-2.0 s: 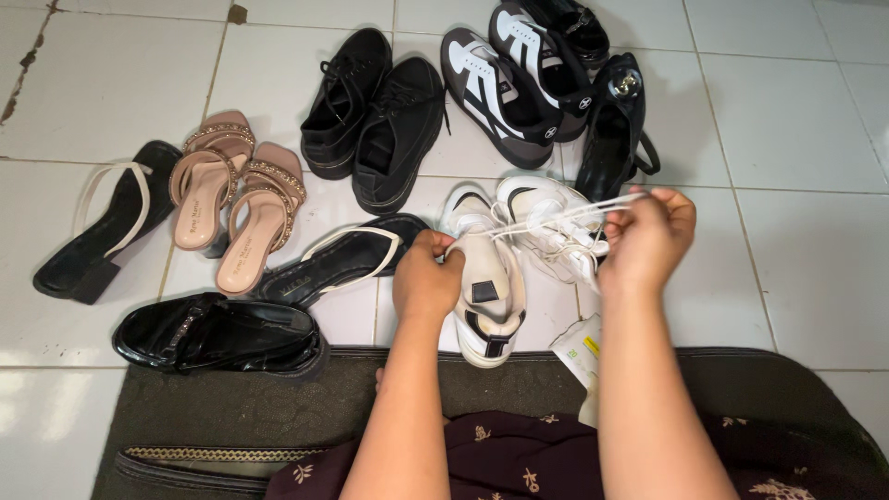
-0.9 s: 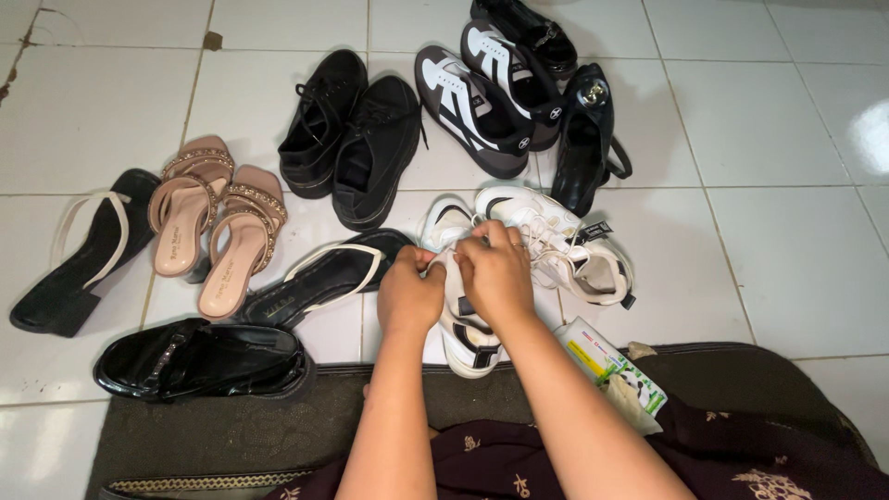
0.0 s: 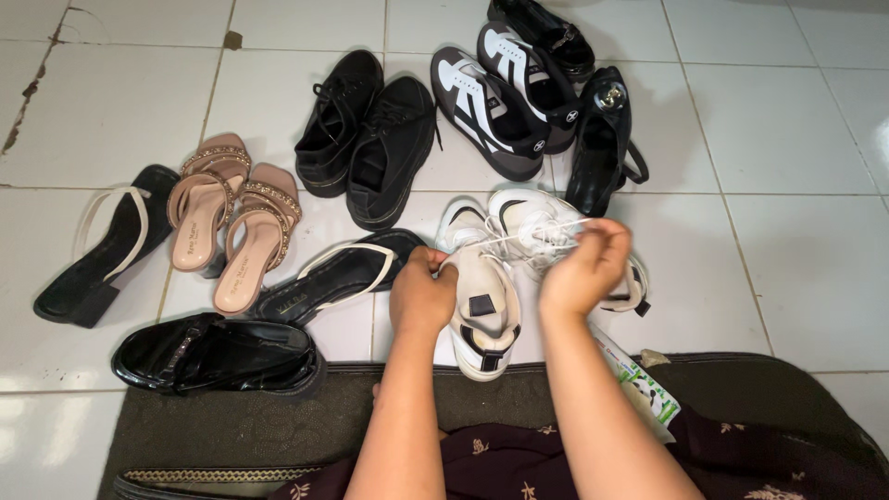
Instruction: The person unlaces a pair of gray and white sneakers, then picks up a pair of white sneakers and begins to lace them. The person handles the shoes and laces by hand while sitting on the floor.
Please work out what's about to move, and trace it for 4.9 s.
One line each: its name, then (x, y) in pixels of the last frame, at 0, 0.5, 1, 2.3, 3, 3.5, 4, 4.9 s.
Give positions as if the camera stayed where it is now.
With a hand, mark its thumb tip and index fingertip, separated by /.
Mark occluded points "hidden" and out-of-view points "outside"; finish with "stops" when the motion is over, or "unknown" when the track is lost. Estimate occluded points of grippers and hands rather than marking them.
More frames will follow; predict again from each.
white shoelace: (525, 233) (500, 241) (485, 237) (483, 243) (479, 238) (477, 239) (476, 243) (366, 251)
left hand: (451, 266)/(442, 261) (452, 267)/(442, 262) (454, 267)/(443, 264) (452, 270)/(440, 253) (460, 270)/(452, 255) (461, 269)/(452, 256) (469, 260)/(449, 253) (289, 218)/(302, 206)
right hand: (594, 231)/(592, 224) (543, 219)/(564, 193) (474, 271)/(474, 261) (481, 268)/(504, 267) (477, 262)/(491, 266) (481, 266)/(494, 266) (487, 221)/(472, 231) (444, 272)/(446, 247)

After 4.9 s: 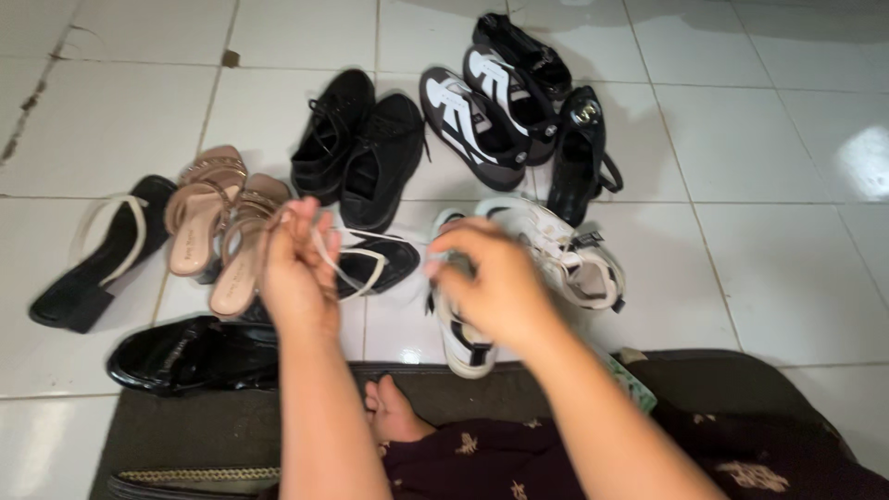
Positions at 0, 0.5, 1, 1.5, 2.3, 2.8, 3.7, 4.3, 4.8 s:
white shoelace: (358, 253) (403, 255) (370, 241) (370, 241) (370, 241) (370, 241) (370, 241) (370, 241) (359, 240)
left hand: (284, 221)/(296, 210) (402, 241)/(396, 225) (461, 268)/(470, 260) (450, 271)/(460, 256) (460, 265)/(455, 257) (457, 257)/(450, 253) (453, 267)/(455, 252) (463, 266)/(459, 261) (418, 236)/(414, 236)
right hand: (433, 270)/(435, 248) (477, 283)/(491, 263) (486, 267)/(486, 259) (481, 283)/(487, 263) (479, 276)/(475, 262) (483, 276)/(487, 265) stops

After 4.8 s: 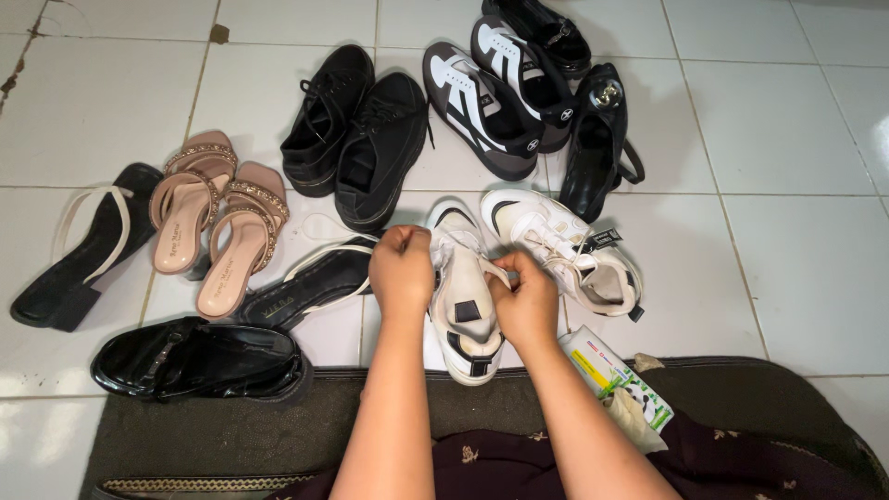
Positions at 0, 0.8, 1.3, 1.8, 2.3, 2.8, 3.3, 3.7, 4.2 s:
white sneaker with black heel tab: (463, 292) (479, 291) (473, 293) (462, 291) (464, 291) (451, 252) (459, 218) (446, 173) (437, 163)
left hand: (422, 232)/(419, 232) (469, 263)/(462, 258) (467, 258)/(467, 257) (404, 232)/(396, 221) (457, 283)/(422, 257) (424, 252)/(412, 228) (446, 241)/(420, 212) (433, 230)/(400, 210) (433, 238)/(418, 215)
right hand: (490, 277)/(496, 267) (491, 277)/(494, 268) (493, 277)/(498, 264) (491, 278)/(496, 264) (491, 279)/(482, 251) (465, 300)/(492, 273) (477, 251)/(491, 248) (447, 234)/(485, 202) (459, 240)/(475, 202)

